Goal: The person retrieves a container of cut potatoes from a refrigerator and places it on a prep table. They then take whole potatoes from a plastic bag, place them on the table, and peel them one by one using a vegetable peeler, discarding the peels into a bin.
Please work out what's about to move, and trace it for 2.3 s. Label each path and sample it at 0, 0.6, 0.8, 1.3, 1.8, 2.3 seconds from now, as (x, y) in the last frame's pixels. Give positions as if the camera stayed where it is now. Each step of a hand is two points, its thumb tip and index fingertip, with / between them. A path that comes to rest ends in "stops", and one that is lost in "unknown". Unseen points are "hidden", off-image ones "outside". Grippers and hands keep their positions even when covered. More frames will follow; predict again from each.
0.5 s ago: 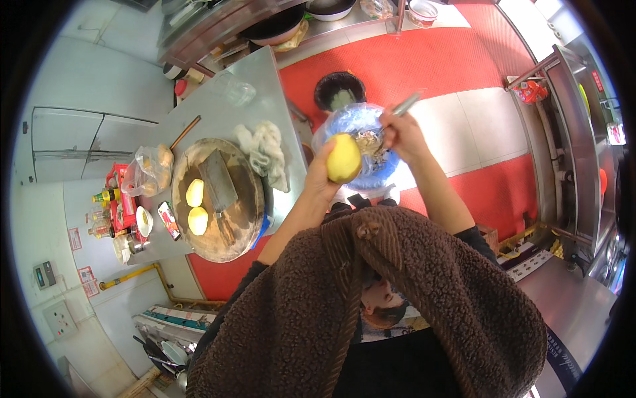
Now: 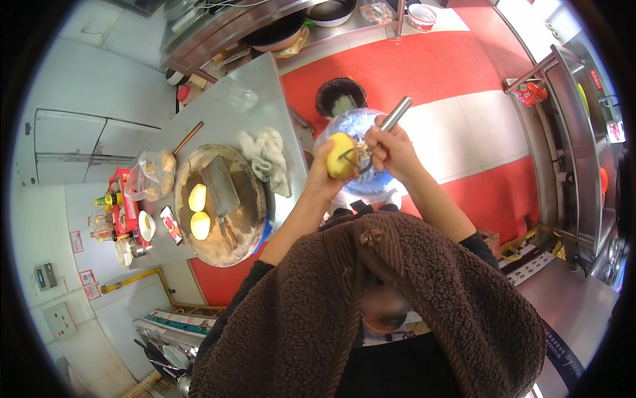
partly peeled whole potato: (341, 156) (350, 171) (348, 170) (343, 177) (348, 179) (351, 171)
metal vegetable peeler: (382, 129) (416, 119) (392, 125) (409, 112) (396, 118) (387, 125)
left hand: (328, 139)/(348, 142) (340, 162)/(358, 159) (346, 166)/(357, 155) (348, 191)/(346, 159) (356, 196)/(347, 160) (360, 187)/(346, 153)
right hand: (378, 124)/(382, 128) (400, 116)/(405, 117) (391, 119)/(392, 121) (392, 114)/(397, 117) (384, 118)/(386, 120) (382, 119)/(385, 123)

